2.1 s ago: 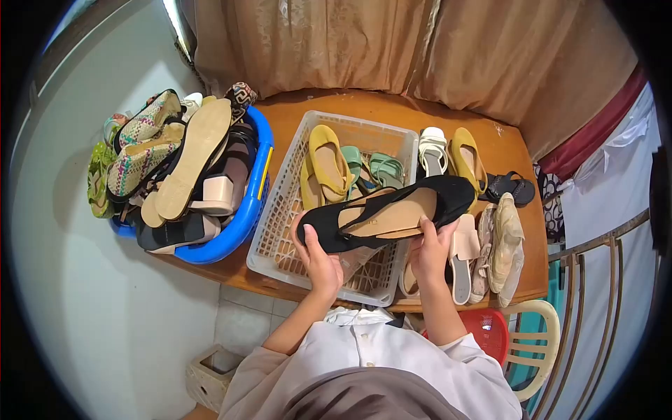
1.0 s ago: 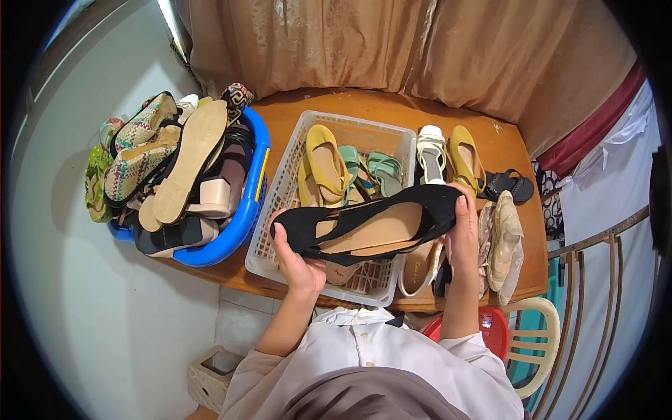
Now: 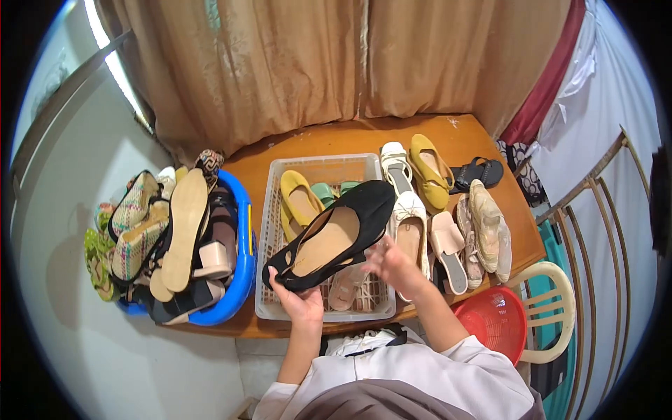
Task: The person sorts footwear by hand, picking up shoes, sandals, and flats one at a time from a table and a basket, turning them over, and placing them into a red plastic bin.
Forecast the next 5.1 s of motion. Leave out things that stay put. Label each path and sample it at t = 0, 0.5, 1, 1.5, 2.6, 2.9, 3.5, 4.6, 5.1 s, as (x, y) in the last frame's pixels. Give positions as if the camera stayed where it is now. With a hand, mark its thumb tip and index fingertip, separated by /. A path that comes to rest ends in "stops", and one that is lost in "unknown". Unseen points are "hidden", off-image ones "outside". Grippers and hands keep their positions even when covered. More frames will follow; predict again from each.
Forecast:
pair of black slingback flats: (331, 235) (404, 232) (405, 212) (468, 191) (430, 162) stops
mustard yellow slingback flat: (300, 199) (300, 199) (300, 199) (300, 199) (300, 199) (304, 203) (291, 214) (374, 229) (370, 246)
left hand: (268, 270)/(285, 252) (365, 285)/(347, 266) (394, 279)/(377, 262) (334, 251)/(329, 248) (331, 257)/(329, 255) (327, 237)/(313, 224) (297, 219)/(294, 229) (365, 256)/(356, 248) (348, 261)/(340, 248)
right hand: (387, 252)/(372, 234) (402, 255)/(412, 234) (404, 267)/(424, 234) (477, 219)/(488, 209) (443, 183)/(455, 175) (448, 183)/(452, 173) (421, 213)/(412, 204) (388, 227)/(382, 221) (356, 257)/(344, 217)

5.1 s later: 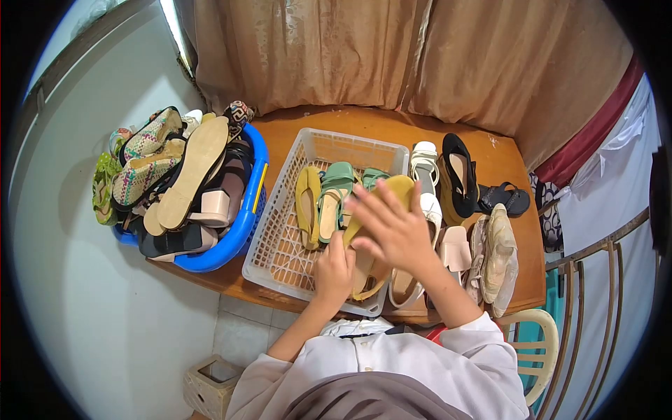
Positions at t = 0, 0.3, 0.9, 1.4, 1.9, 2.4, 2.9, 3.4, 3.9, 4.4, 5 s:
mustard yellow slingback flat: (374, 236) (365, 238) (406, 242) (416, 245) (373, 233) (346, 228) (306, 220) (306, 220) (306, 220) hidden hidden
mustard yellow slingback flat: (308, 207) (308, 207) (306, 205) (308, 206) (280, 206) (323, 204) (364, 222) (360, 211) (364, 217) (338, 219) (286, 196)
left hand: (347, 245)/(342, 230) (337, 241)/(332, 229) (303, 210)/(293, 208) (298, 212)/(299, 210) (264, 217)/(256, 203) (317, 233)/(297, 212) (339, 228)/(334, 213) (354, 218)/(327, 182) (354, 220)/(336, 184) (314, 213)/(308, 193) (282, 225)/(275, 201)
right hand: (355, 243)/(355, 197) (413, 196)/(422, 159) (469, 208)/(449, 211) (477, 221)/(459, 222) (415, 201)/(404, 207) (338, 221)/(352, 183) (382, 216)/(378, 183) (373, 207)/(371, 177) (379, 207)/(375, 178) (365, 231)/(362, 217) (342, 198)/(326, 206)

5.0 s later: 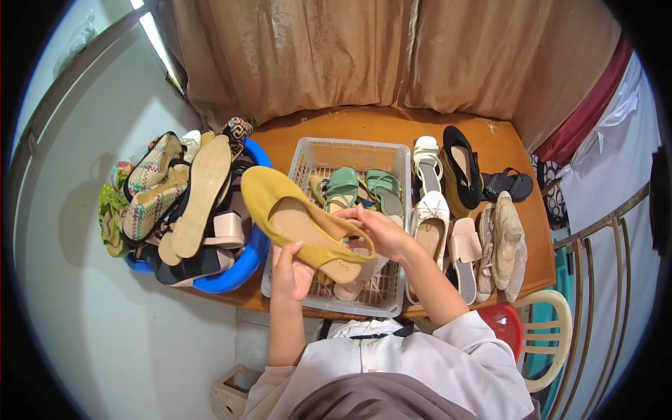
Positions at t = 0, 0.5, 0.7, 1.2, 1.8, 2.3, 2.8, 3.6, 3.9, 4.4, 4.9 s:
mustard yellow slingback flat: hidden (307, 220) (297, 224) (325, 200) (368, 224) (320, 236) (314, 238) (296, 230) (295, 231) (290, 228) (311, 237)
mustard yellow slingback flat: (304, 223) (291, 249) (286, 247) (283, 243) (288, 235) (270, 229) (259, 220) (274, 198) (274, 198) (271, 194) (300, 194)
left hand: (299, 243)/(288, 218) (279, 269)/(279, 240) (275, 269)/(273, 241) (272, 270)/(270, 235) (293, 264)/(271, 231) (300, 263)/(281, 238) (284, 255)/(250, 236) (307, 250)/(303, 224) (307, 254)/(304, 225) (264, 232)/(286, 208) (292, 224)/(306, 209)
right hand: (354, 209)/(339, 217) (316, 241)/(325, 234) (306, 242)/(313, 231) (341, 215)/(351, 183) (428, 209)/(403, 199) (360, 239)/(367, 221) (377, 243)/(380, 226) (356, 242)/(354, 244) (356, 242)/(360, 243) (355, 242)/(356, 238) (352, 247)/(357, 229)

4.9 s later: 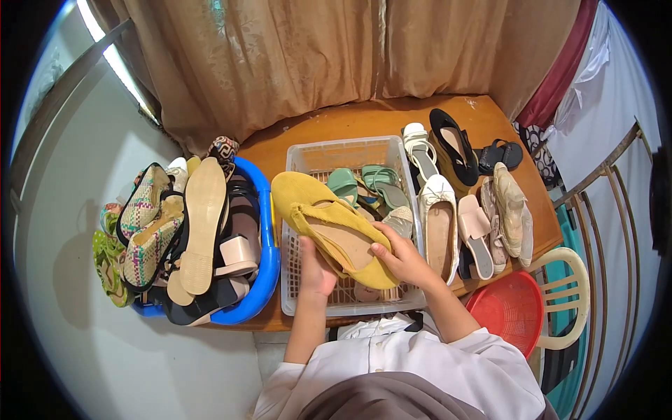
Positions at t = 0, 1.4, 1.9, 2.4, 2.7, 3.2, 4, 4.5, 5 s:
mustard yellow slingback flat: (345, 244) (468, 241) (483, 233) (479, 229) (480, 225) (479, 221) (483, 227) stops
mustard yellow slingback flat: (307, 203) (441, 205) (474, 220) stops
beige mesh flat: (395, 231) (395, 231) (395, 231) (395, 231) (389, 250) (318, 247) (337, 247) stops
green block-heel sandal: (384, 187) (384, 187) (384, 187) (384, 187) (384, 187) (384, 187) (385, 187) (342, 196) (364, 246)
left hand: (306, 236)/(315, 217) (391, 204)/(397, 187) (364, 230)/(370, 220) (370, 257)/(359, 243) (373, 267)/(364, 253) (310, 272)/(299, 259) (408, 211)/(398, 190) (308, 191)/(318, 190) (341, 223)/(356, 215)
right hand: (373, 246)/(372, 227) (501, 247)/(495, 239) (500, 248)/(499, 245) (493, 249)/(508, 242) (493, 236)/(506, 224) (480, 236)/(490, 223) (484, 243)/(491, 231) (465, 240)/(474, 224) (382, 264)/(385, 234)

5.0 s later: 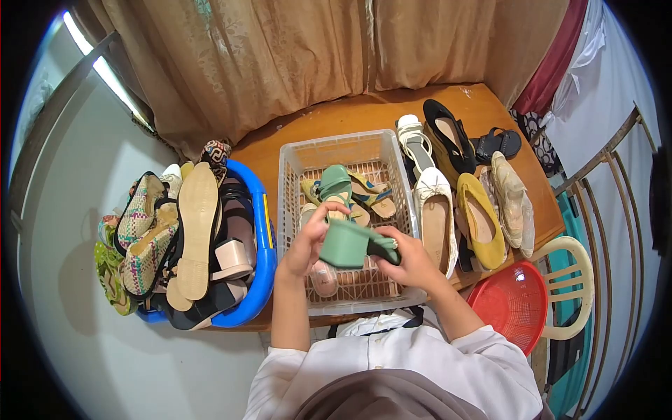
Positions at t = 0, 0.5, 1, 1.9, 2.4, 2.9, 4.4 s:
green block-heel sandal: (357, 245) (409, 224) (420, 229) (404, 241) (387, 281) hidden (501, 139)
green block-heel sandal: (335, 192) (337, 197) (330, 200) (395, 215) (403, 231) (427, 227) (500, 125)
left hand: (329, 224)/(346, 214) (356, 220)/(329, 201) (332, 209)/(328, 194) (388, 239)/(382, 215) (401, 245)/(390, 221) (426, 229)/(407, 208) (384, 216)/(381, 212)
right hand: (376, 262)/(377, 232) (417, 232)/(415, 215) (433, 238)/(425, 211) (407, 224)/(419, 196) (415, 221)/(401, 217) (434, 251)/(434, 212) (512, 139)/(503, 116)

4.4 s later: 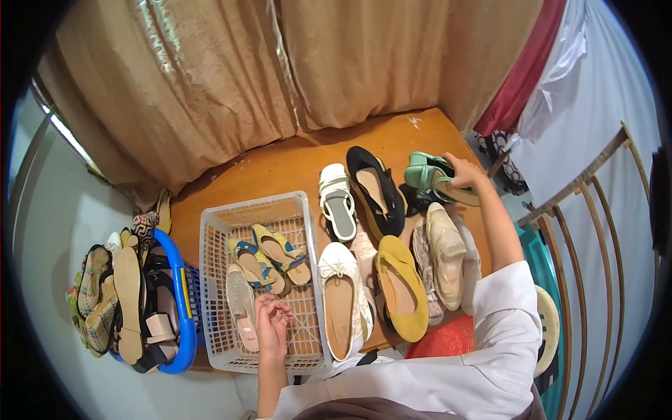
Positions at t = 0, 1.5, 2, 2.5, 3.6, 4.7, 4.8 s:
green block-heel sandal: (441, 187) (423, 188) (423, 191) stops
yellow and blue patterned heel: (255, 266) (255, 266) (255, 266) (255, 266) (255, 269) (265, 279) (268, 280)
left hand: (271, 304)/(271, 298) (287, 293)/(289, 290) (282, 291)/(281, 287) (286, 289)/(276, 264) (259, 299)/(256, 295) (281, 304)/(256, 281) (274, 301)/(252, 278)
right hand: (452, 189)/(445, 160) (427, 169)/(426, 158) (416, 190)/(420, 185) (339, 298)/(341, 294) (290, 275)/(292, 267) (291, 281)/(298, 263) (285, 282)/(294, 270)

